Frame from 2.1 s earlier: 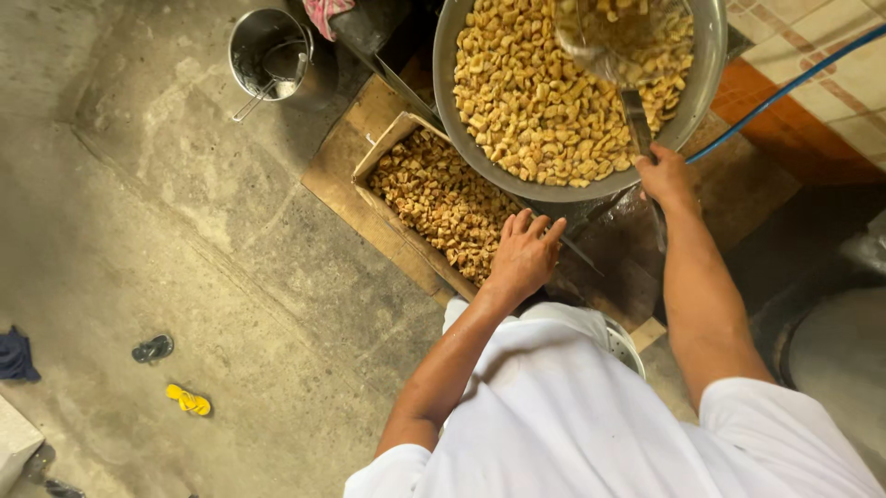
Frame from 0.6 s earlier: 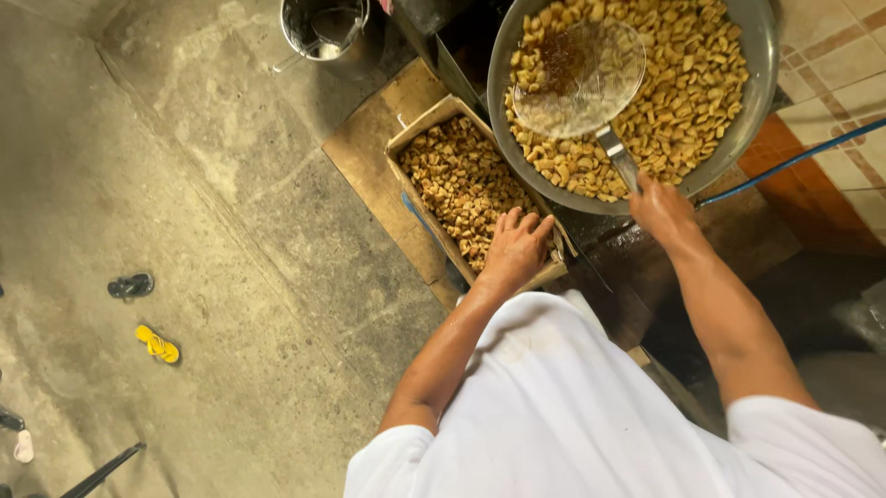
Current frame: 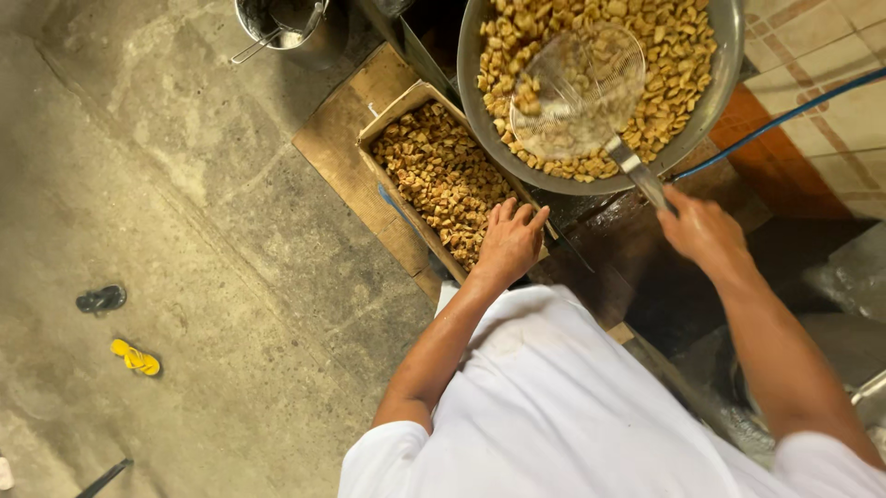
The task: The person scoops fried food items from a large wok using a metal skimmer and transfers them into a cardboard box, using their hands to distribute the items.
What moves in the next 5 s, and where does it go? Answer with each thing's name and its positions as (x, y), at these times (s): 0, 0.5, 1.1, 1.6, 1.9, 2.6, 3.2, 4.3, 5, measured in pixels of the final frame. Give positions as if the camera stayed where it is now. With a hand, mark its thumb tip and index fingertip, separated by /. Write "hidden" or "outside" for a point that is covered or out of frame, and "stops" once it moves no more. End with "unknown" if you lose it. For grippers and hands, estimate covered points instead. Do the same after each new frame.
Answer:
metal wire skimmer with long handle: (604, 134) (648, 174) (620, 174) (707, 122) (675, 140) (609, 121) (624, 123) (640, 106) (609, 109)
left hand: (538, 234)/(546, 208) (549, 236)/(556, 212) (582, 276)/(579, 249) (647, 305)/(636, 259) (625, 295)/(618, 266) (566, 287)/(554, 233) (617, 282)/(599, 236) (689, 307)/(669, 258) (602, 262)/(580, 219)
right hand: (662, 215)/(670, 190) (695, 255)/(706, 228) (610, 254)/(611, 251) (669, 221)/(693, 200) (630, 231)/(644, 226) (568, 214)/(575, 214) (591, 223)/(599, 213) (644, 234)/(656, 208) (581, 210)/(585, 208)

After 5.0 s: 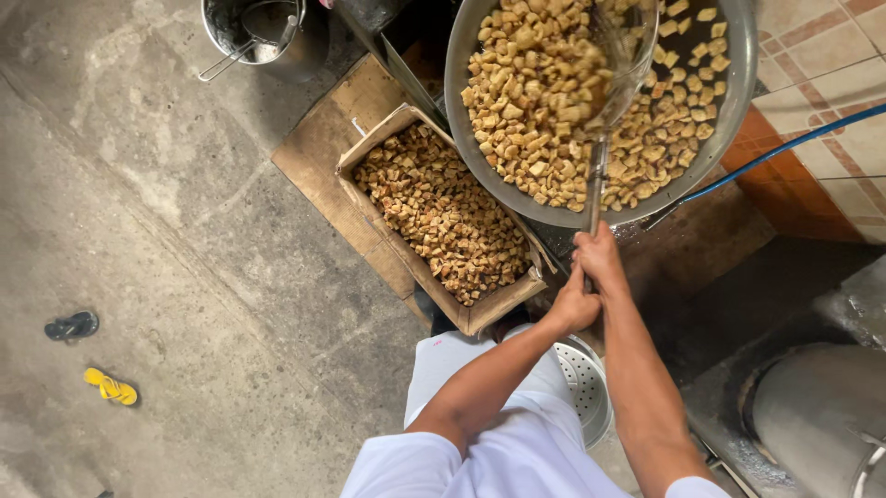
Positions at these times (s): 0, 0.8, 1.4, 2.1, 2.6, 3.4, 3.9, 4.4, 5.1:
metal wire skimmer with long handle: (605, 125) (626, 171) (611, 136) (666, 194) (593, 171) (556, 161) (562, 217) (538, 134) (523, 129)
left hand: (603, 291)/(578, 245) (563, 306)/(565, 261) (544, 294)/(542, 243) (570, 334)/(580, 301) (491, 270)/(508, 230) (448, 270)/(468, 230) (415, 281)/(439, 266) (367, 195)/(411, 159) (380, 186)/(417, 151)
right hand: (578, 235)/(583, 233) (567, 249)/(569, 249) (544, 230)/(551, 229) (584, 269)/(598, 271) (509, 224)/(516, 225) (474, 221)/(480, 223) (462, 245)/(480, 255) (425, 163)/(435, 166) (425, 150)/(431, 157)

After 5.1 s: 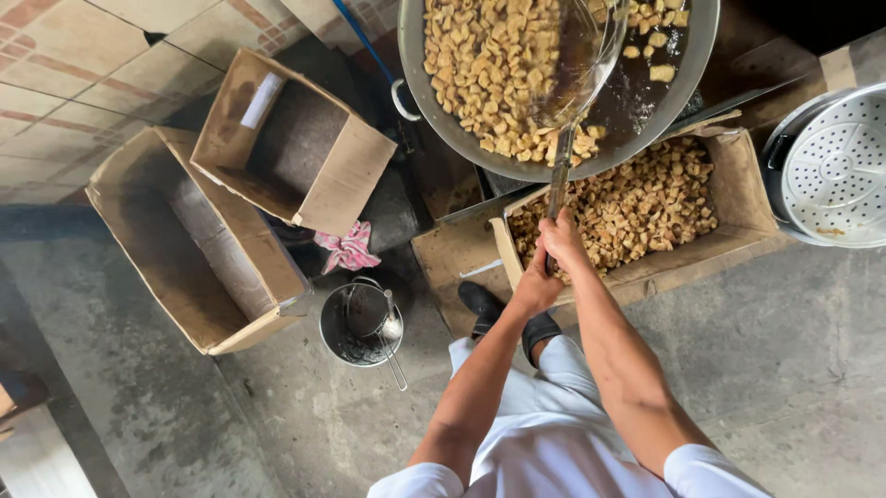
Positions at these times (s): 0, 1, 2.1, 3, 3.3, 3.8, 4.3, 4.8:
metal wire skimmer with long handle: (573, 116) (579, 160) (636, 224) (540, 186) (552, 193) (596, 247) (606, 266) (633, 176)
left hand: (561, 277)/(545, 228) (473, 328)/(480, 271) (517, 362)/(533, 334) (444, 352)/(453, 304) (468, 341)/(466, 293) (528, 438)/(524, 360) (562, 438)/(559, 391) (540, 361)/(554, 323)
right hand: (544, 219)/(550, 216) (493, 253)/(507, 243) (541, 298)/(565, 297) (460, 280)/(469, 277) (477, 277)/(485, 278) (529, 345)/(539, 332) (576, 353)/(606, 330) (622, 272)/(637, 255)

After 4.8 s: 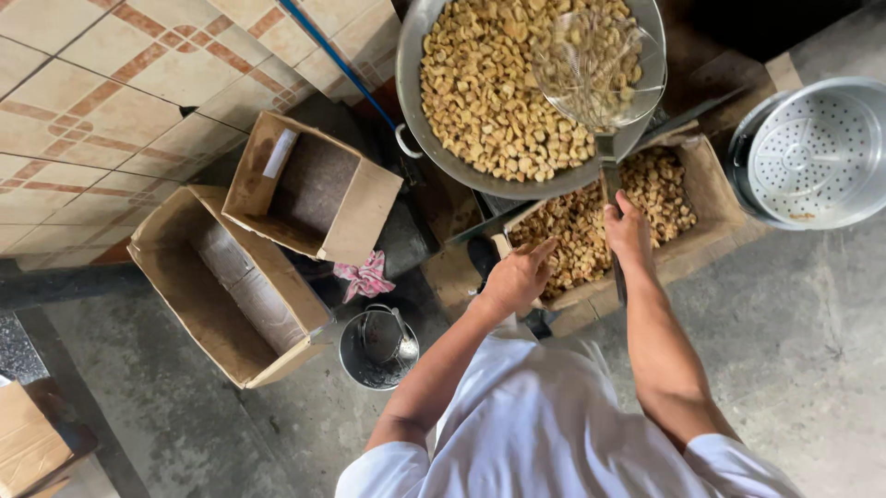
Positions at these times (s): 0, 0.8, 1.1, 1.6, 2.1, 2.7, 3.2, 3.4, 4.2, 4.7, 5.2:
metal wire skimmer with long handle: (604, 122) (575, 29) (551, 34) (536, 45) (557, 74) (555, 50) (618, 47) (594, 63) (576, 4) (545, 0) outside
left hand: (547, 269)/(554, 236) (506, 173)/(509, 144) (505, 162)/(505, 133) (512, 156)/(509, 129) (523, 153)/(516, 127) (547, 145)/(537, 114) (564, 149)/(557, 120) (575, 123)/(572, 96) (569, 125)/(563, 100) (547, 130)/(547, 107) (525, 115)/(522, 90)
right hand: (609, 204)/(620, 189) (603, 113)/(616, 99) (590, 97)/(596, 83) (612, 102)/(611, 88) (633, 123)/(628, 104) (645, 69)/(635, 50) (721, 76)/(715, 58) (666, 112)/(664, 95) (621, 79)/(627, 69) (586, 63)/(593, 52) (568, 41)/(571, 31)

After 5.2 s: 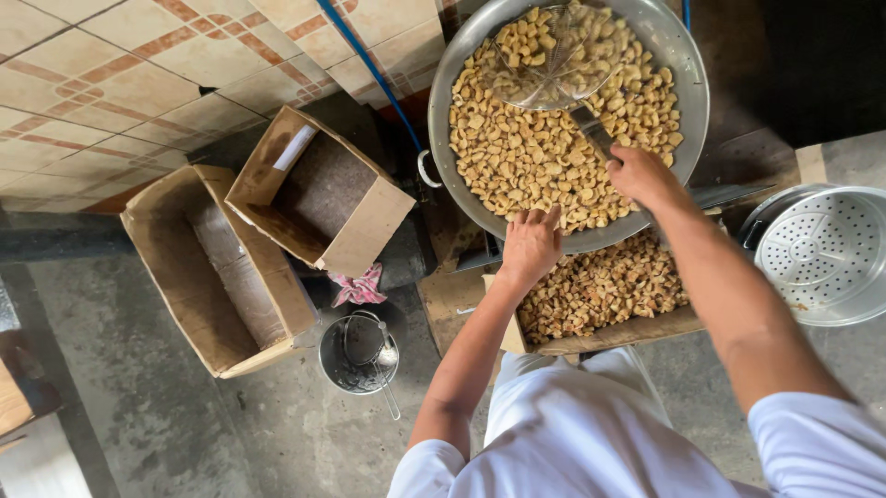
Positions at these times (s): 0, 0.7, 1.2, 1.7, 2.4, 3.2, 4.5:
metal wire skimmer with long handle: (570, 97) (572, 120) (576, 153) (574, 160) (636, 161) (658, 120) (556, 120)
left hand: (555, 231)/(557, 205) (545, 233)/(545, 207) (551, 236)/(550, 207) (562, 237)/(561, 210) (605, 237)/(605, 208) (743, 291)/(715, 247) (603, 304)/(566, 262)
right hand: (612, 166)/(616, 150) (638, 179)/(637, 161) (642, 217)/(643, 197) (647, 220)/(644, 197) (735, 218)/(723, 191) (695, 222)/(700, 184) (569, 250)/(572, 239)

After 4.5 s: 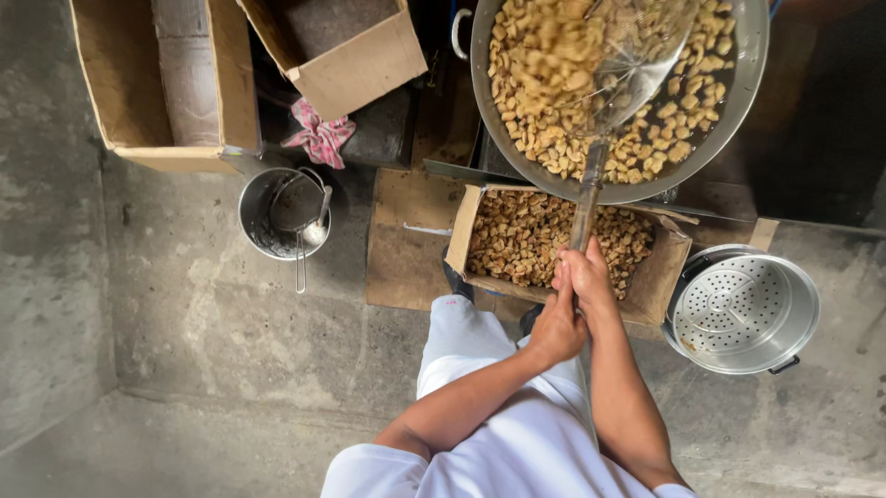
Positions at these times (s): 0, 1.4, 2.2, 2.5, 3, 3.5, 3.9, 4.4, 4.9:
metal wire skimmer with long handle: (609, 119) outside (758, 1) (735, 6) outside outside outside outside outside
left hand: (577, 317)/(557, 265) (727, 164)/(724, 128) (727, 198)/(705, 172) (737, 211)/(709, 189) (848, 83)/(824, 55) (834, 121)/(803, 99) (834, 99)/(800, 79) (820, 118)/(788, 101) (839, 100)/(803, 82)
right hand: (564, 254)/(571, 245) outside (855, 79)/(852, 51) (821, 58)/(821, 54) outside outside outside outside outside

